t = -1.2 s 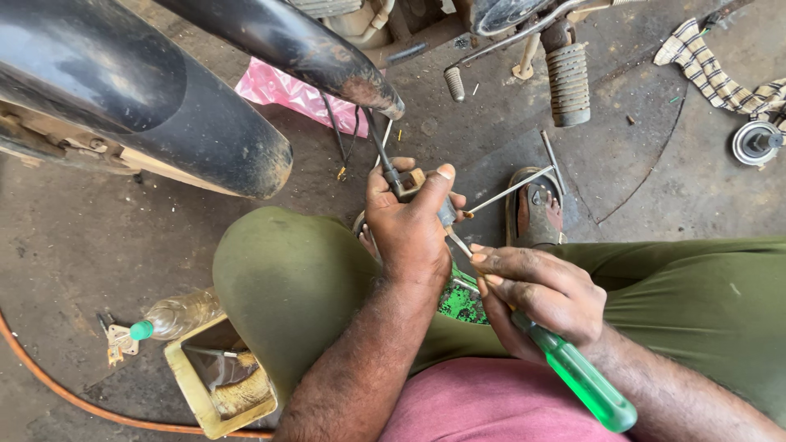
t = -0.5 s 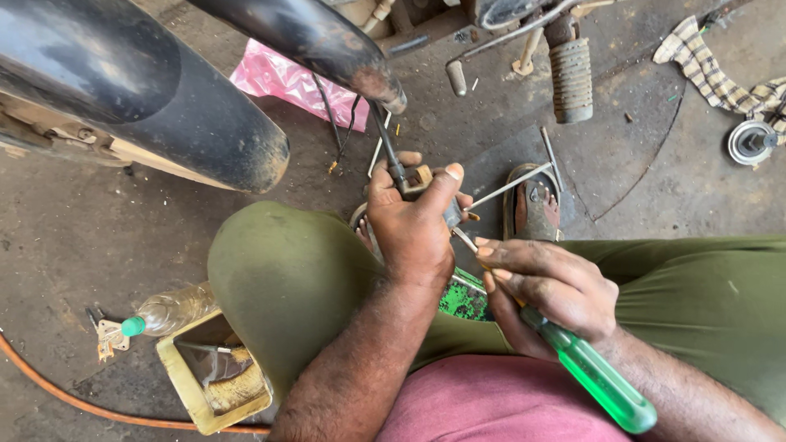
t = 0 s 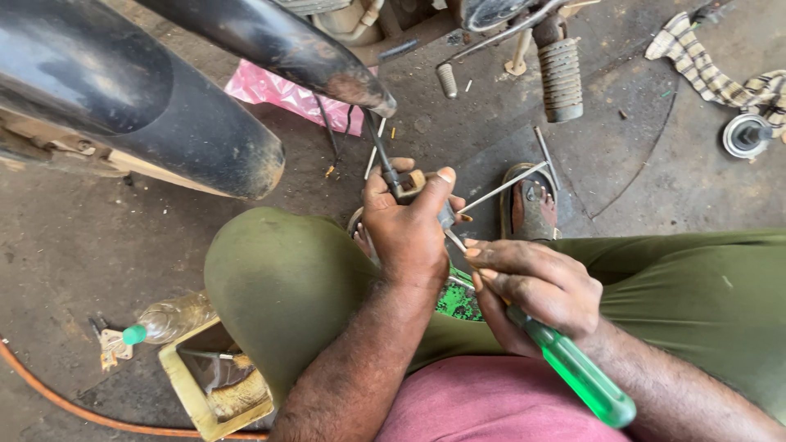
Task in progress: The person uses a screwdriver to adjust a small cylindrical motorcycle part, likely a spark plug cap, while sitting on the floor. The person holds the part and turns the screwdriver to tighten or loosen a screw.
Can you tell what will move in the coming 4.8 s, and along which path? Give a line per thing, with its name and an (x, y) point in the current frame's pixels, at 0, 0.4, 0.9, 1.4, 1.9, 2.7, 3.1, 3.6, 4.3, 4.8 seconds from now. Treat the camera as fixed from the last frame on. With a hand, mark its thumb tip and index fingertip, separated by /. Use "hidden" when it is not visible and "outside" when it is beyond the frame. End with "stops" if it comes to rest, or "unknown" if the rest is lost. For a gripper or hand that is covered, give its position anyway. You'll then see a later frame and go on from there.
green-handled screwdriver: (545, 338) (546, 338) (546, 329) (526, 263) (482, 184) (600, 154) (607, 203) (584, 205) (481, 251) (431, 281)
small grey cylindrical motorcycle part with cable: (425, 196) (424, 195) (424, 196) (411, 199) (414, 193) (419, 184) (433, 190) (401, 176) (373, 179) (366, 192)
left hand: (444, 172)/(409, 158) (441, 172)/(406, 160) (440, 172)/(407, 161) (418, 160)/(393, 154) (452, 139)/(424, 126) (409, 166)/(392, 143) (433, 167)/(419, 157) (402, 167)/(384, 139) (359, 172)/(352, 161) (273, 169)/(331, 201)
right hand: (474, 269)/(491, 282) (475, 270)/(493, 281) (477, 267)/(496, 277) (480, 251)/(479, 237) (449, 206)/(447, 201) (562, 181)/(575, 141) (593, 209)/(571, 203) (518, 213)/(522, 191) (513, 330)/(460, 202) (423, 291)/(403, 236)

